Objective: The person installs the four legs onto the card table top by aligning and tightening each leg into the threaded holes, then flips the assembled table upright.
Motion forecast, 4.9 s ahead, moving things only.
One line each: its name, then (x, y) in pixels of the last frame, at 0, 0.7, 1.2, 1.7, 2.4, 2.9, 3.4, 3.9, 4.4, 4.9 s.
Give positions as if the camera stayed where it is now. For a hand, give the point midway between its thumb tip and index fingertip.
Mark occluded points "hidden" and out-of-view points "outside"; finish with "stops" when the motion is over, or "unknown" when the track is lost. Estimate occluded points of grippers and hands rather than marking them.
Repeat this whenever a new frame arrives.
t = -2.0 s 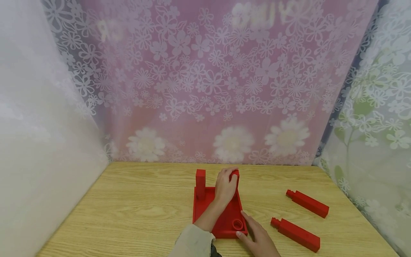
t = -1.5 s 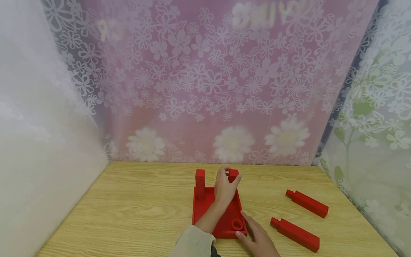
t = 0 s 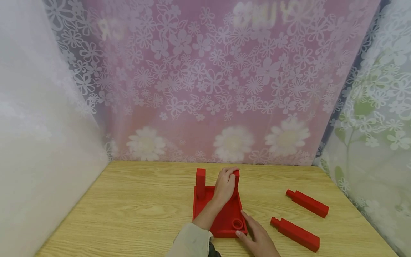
red square table leg: (296, 234) (296, 234) (296, 234) (296, 234) (296, 234) (296, 234) (294, 232) (295, 231) (291, 228) (275, 220)
left hand: (241, 170) (241, 170) (235, 172) (214, 194) (203, 212) (202, 213) unknown

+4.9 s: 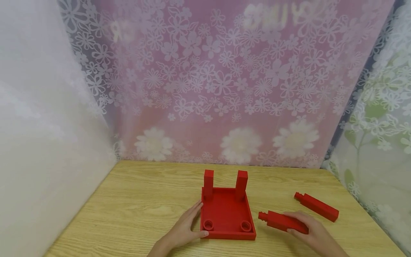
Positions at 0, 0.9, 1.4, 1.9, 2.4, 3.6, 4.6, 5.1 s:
red square table leg: (284, 223) (257, 213) (242, 213) (232, 214) (227, 214) (215, 208) (210, 213) (209, 213)
right hand: (287, 220) (260, 212) (246, 212) (236, 213) (233, 213) (216, 204) (207, 208) (211, 198)

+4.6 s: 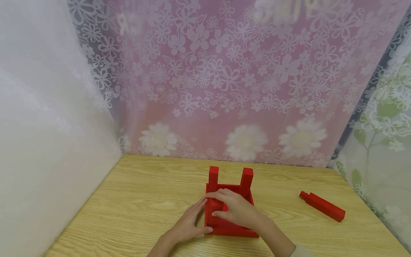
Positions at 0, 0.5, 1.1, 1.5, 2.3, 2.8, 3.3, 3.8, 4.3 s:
right hand: (213, 205) (216, 196) (216, 197) (218, 195) (219, 197) stops

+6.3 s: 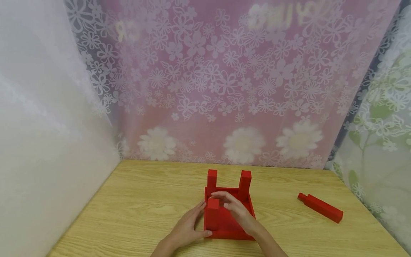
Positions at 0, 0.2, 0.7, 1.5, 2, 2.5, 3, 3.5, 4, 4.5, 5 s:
red square table leg: (322, 207) (322, 207) (322, 207) (322, 207) (322, 206) (321, 205) (321, 204) (316, 202) (307, 202) (296, 201) (287, 206)
right hand: (222, 198) (232, 195) (270, 190) (320, 196) (325, 204) (324, 204) (325, 203) (319, 201) (310, 199) (301, 200) (291, 203)

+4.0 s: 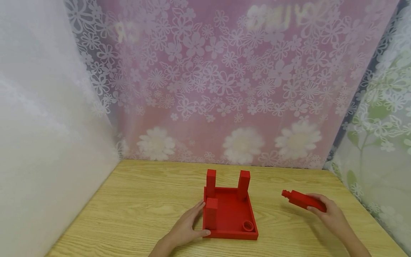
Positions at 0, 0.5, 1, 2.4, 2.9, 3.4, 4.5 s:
red square table leg: (305, 201) (294, 201) (284, 205) (267, 218) (265, 219) (264, 216) (252, 215)
right hand: (308, 199) (299, 199) (289, 203) (273, 217) (270, 218) (268, 214) (252, 208)

